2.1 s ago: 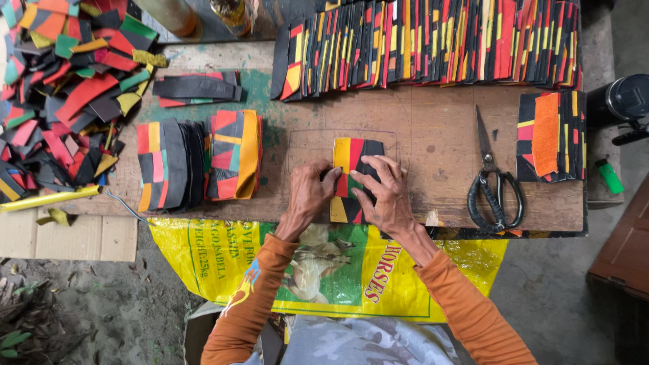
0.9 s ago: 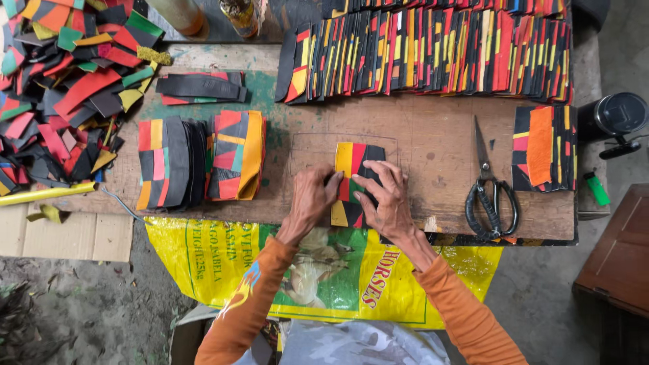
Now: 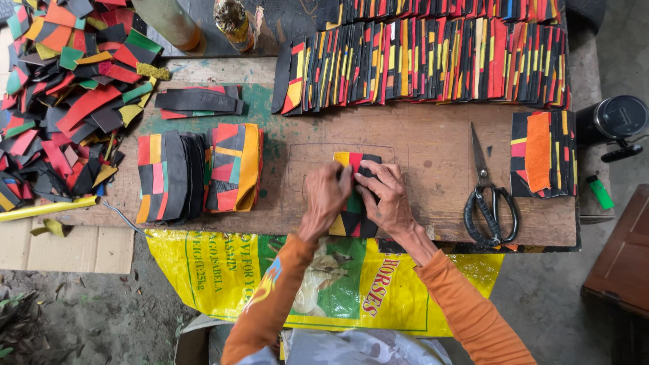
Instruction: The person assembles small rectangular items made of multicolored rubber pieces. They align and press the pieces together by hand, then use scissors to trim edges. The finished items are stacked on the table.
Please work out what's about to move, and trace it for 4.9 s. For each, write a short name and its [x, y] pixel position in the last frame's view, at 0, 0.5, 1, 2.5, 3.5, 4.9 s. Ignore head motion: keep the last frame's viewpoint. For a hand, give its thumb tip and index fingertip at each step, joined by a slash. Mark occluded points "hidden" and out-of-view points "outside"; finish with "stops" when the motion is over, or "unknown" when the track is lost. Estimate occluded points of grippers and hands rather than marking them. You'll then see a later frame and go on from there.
wide yellow, red, green and black patchwork panel: [355, 194] [355, 193] [356, 192] [356, 195] [335, 198] [168, 178]
left hand: [349, 165]/[341, 176] [348, 160]/[339, 170] [350, 158]/[340, 169] [332, 128]/[329, 130] [317, 199]/[298, 171] [296, 184]/[298, 175]
right hand: [362, 188]/[358, 175] [362, 187]/[361, 176] [367, 186]/[363, 178] [375, 178]/[378, 151] [352, 174]/[365, 138] [537, 195]/[537, 191]

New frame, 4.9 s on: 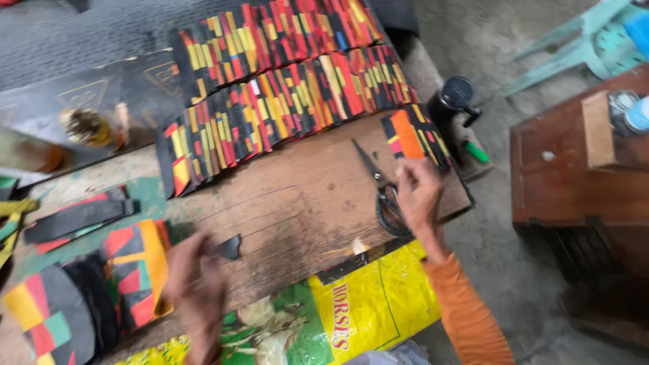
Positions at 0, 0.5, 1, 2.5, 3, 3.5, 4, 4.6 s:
small stack of dark patchwork rubber pieces: [426, 137] [421, 134] [435, 126] [337, 163] [324, 171] [319, 174] stops
orange rubber strip: [407, 135] [406, 137] [415, 131] [325, 163] [276, 215] [276, 215] [294, 217] [317, 200]
narrow black patchwork piece with red triangle: [392, 139] [393, 140] [404, 135] [312, 166] [266, 219] [273, 230] [277, 231] [252, 234]
left hand: [207, 252]/[204, 243] [406, 185]/[414, 156] [420, 190]/[418, 153] [334, 201]/[332, 179] [276, 259]/[275, 234] [276, 256]/[272, 245] [280, 258]/[262, 232] [253, 244]/[243, 231]
right hand: [402, 170]/[400, 167] [416, 160]/[446, 132] [424, 154]/[441, 132] [358, 189]/[354, 165] [342, 187]/[334, 179] [291, 239]/[292, 239] [308, 224]/[309, 219] [327, 216]/[337, 210]

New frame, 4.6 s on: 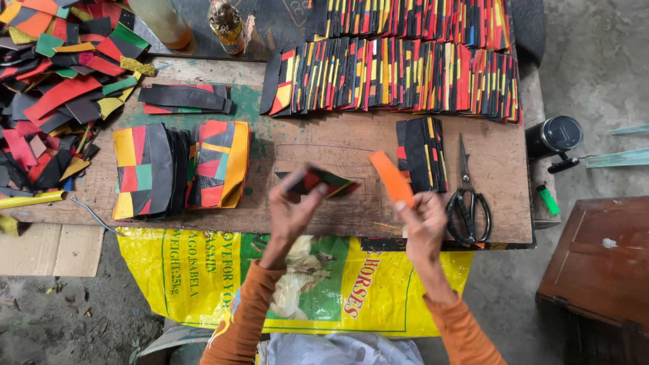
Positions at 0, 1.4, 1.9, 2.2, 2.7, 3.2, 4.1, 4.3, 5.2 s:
orange rubber strip: [391, 179] [371, 182] [366, 182] [365, 184] [365, 184] [365, 184] [368, 185] stops
narrow black patchwork piece with red triangle: [320, 182] [327, 176] [329, 170] [331, 170] [334, 172] [334, 174] [335, 171] stops
left hand: [323, 190]/[321, 175] [336, 202]/[333, 176] [341, 207]/[338, 170] [343, 210]/[340, 168] [346, 214]/[341, 172] [346, 215]/[342, 174] [346, 211]/[343, 171] [347, 212]/[343, 172] [347, 206]/[339, 170]
right hand: [401, 197]/[412, 196] [361, 205]/[363, 188] [358, 208]/[360, 187] [356, 209]/[358, 186] [356, 211]/[357, 189] [355, 212]/[357, 190] [356, 212]/[359, 189] [355, 212]/[357, 189] [357, 207]/[360, 187]

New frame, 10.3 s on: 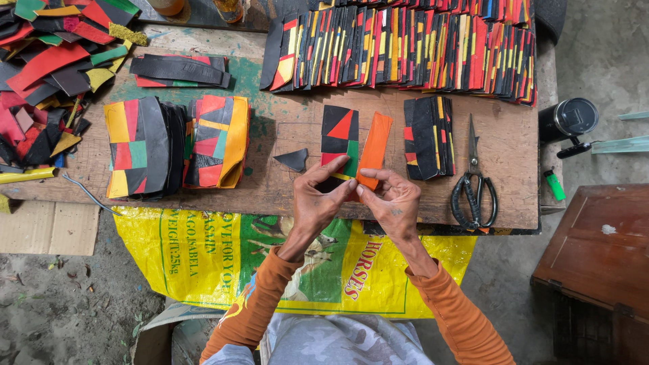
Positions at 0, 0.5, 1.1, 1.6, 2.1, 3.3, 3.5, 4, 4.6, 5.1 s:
orange rubber strip: [373, 152] [376, 158] [374, 161] [371, 166] [369, 176] [367, 182] [366, 184] [366, 189] [363, 195] [364, 204]
narrow black patchwork piece with red triangle: [340, 150] [343, 155] [340, 161] [341, 167] [340, 175] [340, 181] [339, 182] [341, 187] [341, 190] [340, 202]

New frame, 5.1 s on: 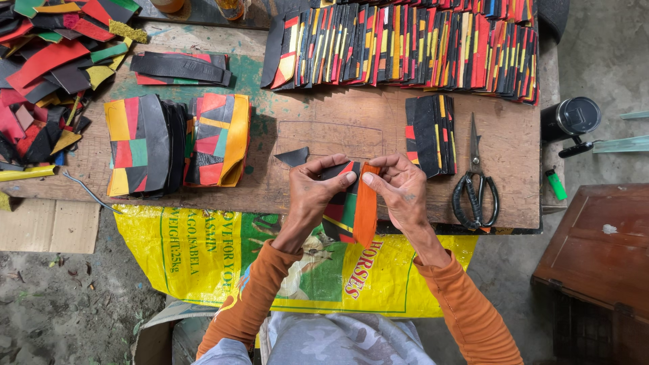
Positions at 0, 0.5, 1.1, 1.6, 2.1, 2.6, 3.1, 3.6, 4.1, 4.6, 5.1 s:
small black triangular rubber scrap: [294, 156] [294, 156] [294, 156] [294, 156] [294, 156] [294, 156] [295, 153] [297, 153] [328, 151] hidden hidden
orange rubber strip: [366, 202] [366, 200] [365, 202] [371, 186] [362, 165] [364, 165] [361, 161] [362, 169] [359, 158] [358, 148] [357, 149]
narrow black patchwork piece with red triangle: [342, 200] [341, 196] [341, 199] [345, 184] [343, 172] [346, 175] [337, 172] [339, 173] [343, 180] stops
left hand: [352, 176]/[345, 159] [353, 177]/[345, 161] [353, 176]/[346, 164] [352, 180]/[348, 164] [342, 187]/[338, 153] [343, 194]/[345, 154] [298, 158]/[287, 154] [298, 154]/[292, 158] [333, 153]/[326, 154] [334, 146]/[326, 153] [335, 147]/[329, 150]
right hand: [367, 177]/[373, 164] [365, 179]/[372, 166] [368, 178]/[373, 168] [371, 158]/[381, 144] [360, 170]/[356, 149] [362, 200]/[360, 182] [349, 180]/[352, 151] [357, 166]/[364, 141] [355, 177]/[344, 160] stops

